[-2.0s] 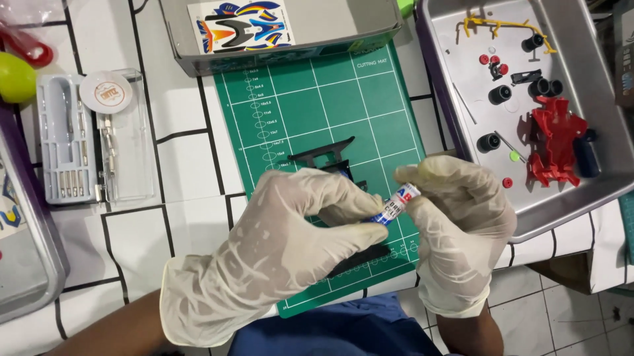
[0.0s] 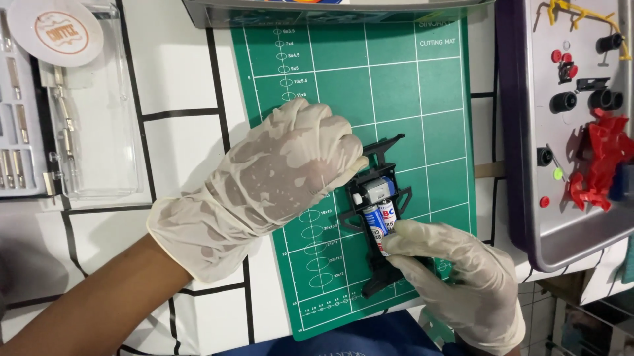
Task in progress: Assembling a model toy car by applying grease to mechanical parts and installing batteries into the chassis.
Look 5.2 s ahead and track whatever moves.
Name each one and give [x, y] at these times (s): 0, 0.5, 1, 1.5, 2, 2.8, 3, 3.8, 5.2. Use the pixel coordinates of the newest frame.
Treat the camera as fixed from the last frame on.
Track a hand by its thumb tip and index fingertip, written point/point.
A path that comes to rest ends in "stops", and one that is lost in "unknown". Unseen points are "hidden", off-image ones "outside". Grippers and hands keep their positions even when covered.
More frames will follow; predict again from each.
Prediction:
black toy car chassis: [378, 216] [379, 213] [382, 210] [384, 214] [382, 215] [394, 216] stops
blue and white AA battery: [389, 218] [390, 217] [393, 215] [399, 218] [394, 216] [437, 231] [407, 218] [403, 228] [399, 216]
left hand: [312, 124]/[293, 136] [296, 129]/[311, 118] [344, 151]/[319, 146] [368, 152]/[328, 153] [364, 152]/[328, 151] [397, 242]/[386, 219] [395, 241]/[376, 222] [389, 238]/[365, 232] [391, 245]/[373, 221]
right hand: [383, 262]/[405, 225] [393, 258]/[395, 236] [418, 245]/[430, 255] [393, 234]/[415, 207] [391, 227]/[426, 177] [436, 226]/[475, 188] [405, 221]/[429, 188] [401, 246]/[408, 220] [400, 226]/[422, 205]

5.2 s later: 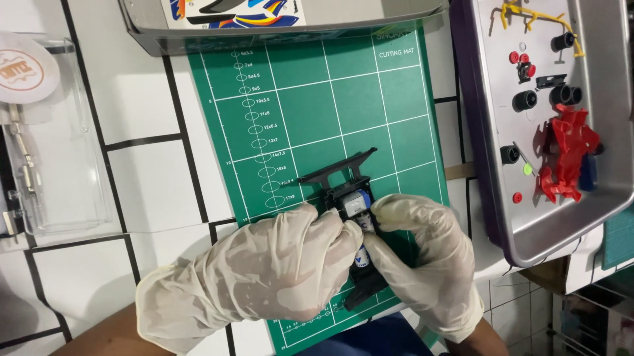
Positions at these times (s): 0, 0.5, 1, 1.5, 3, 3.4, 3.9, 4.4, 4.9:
black toy car chassis: [355, 227] [360, 228] [369, 233] [361, 252] [378, 269] [369, 250] [373, 251] [375, 258] [370, 255]
blue and white AA battery: [367, 226] [367, 222] [374, 232] [371, 250] [373, 264] [364, 247] [366, 247] [368, 260] [363, 252]
blue and white AA battery: [361, 251] [366, 247] [375, 267] [377, 292] [408, 304] [397, 272] [401, 270] [404, 284] [399, 273]
left hand: [356, 258]/[338, 236] [377, 249]/[329, 154] [371, 259]/[343, 161] [370, 278]/[338, 218] [399, 295]/[379, 284] [387, 264]/[372, 270] [387, 264]/[374, 274] stops
right hand: [370, 236]/[388, 214] [370, 229]/[402, 202] [381, 252]/[388, 207] [380, 269]/[387, 216] [413, 300]/[395, 183] [417, 250]/[411, 178] [422, 253]/[405, 178] [402, 254]/[393, 188] [412, 247]/[410, 190]

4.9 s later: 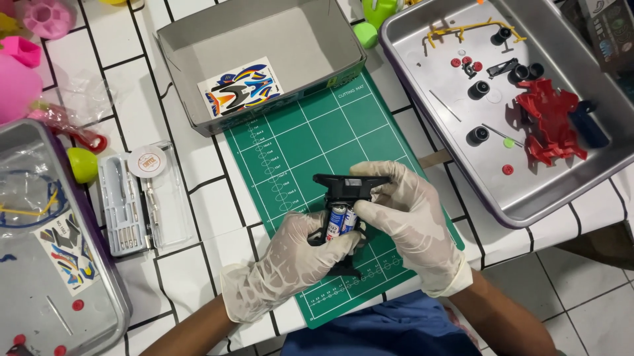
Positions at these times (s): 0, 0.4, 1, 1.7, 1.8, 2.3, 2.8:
black toy car chassis: [341, 223] [337, 224] [340, 226] [336, 225] [335, 225] [324, 220] [317, 225]
blue and white AA battery: [335, 222] [332, 222] [334, 227] [330, 224] [329, 223] [320, 214] [314, 213]
blue and white AA battery: [348, 223] [344, 223] [347, 227] [342, 225] [341, 225] [330, 218] [325, 216]
left hand: [360, 234]/[357, 244] [359, 235]/[359, 242] [361, 237]/[356, 241] [326, 203]/[332, 227] [325, 202]/[333, 226] [316, 196]/[320, 202] [292, 183]/[299, 203]
right hand: [358, 207]/[357, 173] [350, 206]/[352, 171] [343, 208]/[341, 175] [342, 203]/[342, 174] [341, 202]/[343, 175] [343, 197]/[348, 158] [358, 207]/[359, 169]

